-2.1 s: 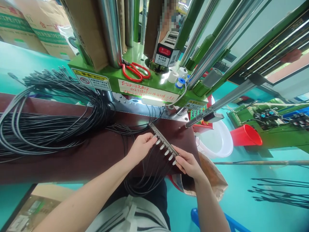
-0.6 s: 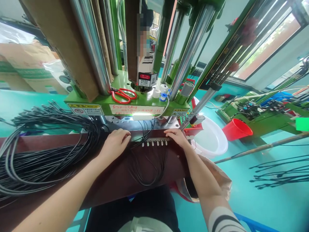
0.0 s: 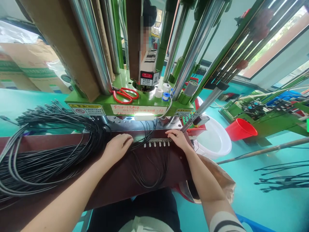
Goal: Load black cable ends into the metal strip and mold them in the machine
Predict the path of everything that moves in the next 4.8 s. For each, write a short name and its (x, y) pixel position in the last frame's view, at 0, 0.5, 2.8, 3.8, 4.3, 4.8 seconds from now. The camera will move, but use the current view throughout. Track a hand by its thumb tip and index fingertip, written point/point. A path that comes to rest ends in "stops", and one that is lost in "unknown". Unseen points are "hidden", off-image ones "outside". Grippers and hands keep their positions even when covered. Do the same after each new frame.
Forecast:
small bunch of black cables: (144, 135) (144, 135) (144, 121) (147, 122) (145, 120) (152, 135)
left hand: (132, 139)/(133, 140) (132, 140)/(132, 141) (145, 116)/(147, 114) (146, 116)/(148, 113) (146, 112)/(148, 111) (159, 127)/(161, 130)
right hand: (170, 134)/(166, 134) (170, 134)/(165, 134) (148, 110)/(148, 112) unknown

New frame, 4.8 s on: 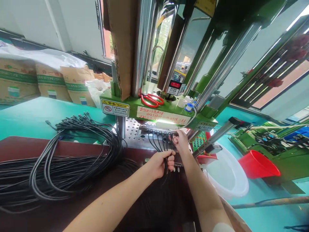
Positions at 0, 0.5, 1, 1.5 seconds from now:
metal strip with connector slots: (158, 131) (166, 137) (161, 143) (162, 145)
small bunch of black cables: (165, 158) (112, 167) hidden hidden
left hand: (172, 150)/(174, 153) (118, 156)/(114, 165) unknown
right hand: (176, 129)/(175, 132) (180, 137)/(179, 139) (176, 151)/(176, 148) (185, 168)/(177, 163)

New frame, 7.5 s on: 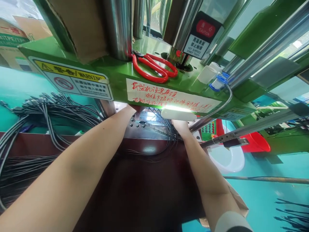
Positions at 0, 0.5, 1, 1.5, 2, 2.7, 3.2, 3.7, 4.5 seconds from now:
small bunch of black cables: hidden (167, 141) (165, 141) (168, 134) (167, 135) (165, 136) (166, 135) (167, 138) (167, 138)

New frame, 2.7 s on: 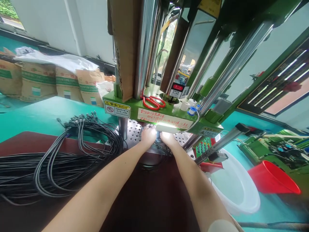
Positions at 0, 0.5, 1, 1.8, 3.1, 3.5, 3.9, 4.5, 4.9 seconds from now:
small bunch of black cables: (162, 151) (163, 151) (163, 153) (163, 154) (162, 154) (162, 152) (162, 152) (159, 156) (154, 161)
right hand: (163, 131)/(159, 131) (165, 129)/(162, 129) (165, 134)/(164, 132) (165, 132)/(164, 132) (153, 134)/(154, 129) (158, 131)/(158, 131) (162, 132)/(161, 133) (162, 132)/(161, 133) (160, 144)/(155, 139)

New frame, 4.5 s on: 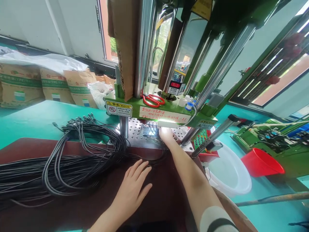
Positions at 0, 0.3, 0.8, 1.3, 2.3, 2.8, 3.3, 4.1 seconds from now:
small bunch of black cables: (161, 151) (156, 156) (165, 149) (163, 151) (162, 148) stops
left hand: (147, 184)/(152, 169) (139, 178)/(144, 161) (146, 129)/(148, 125) (145, 132)/(149, 127) (149, 160)/(155, 148) unknown
right hand: (162, 129)/(161, 129) (161, 139)/(156, 135) (171, 162)/(164, 156) (168, 166)/(161, 159) unknown

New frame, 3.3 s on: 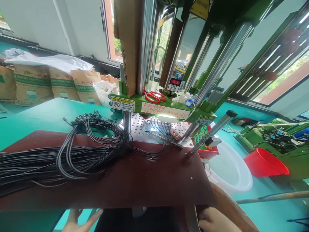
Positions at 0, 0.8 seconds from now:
left hand: (97, 205)/(87, 196) (98, 198)/(91, 194)
right hand: (203, 223)/(203, 231) (196, 197)/(198, 190)

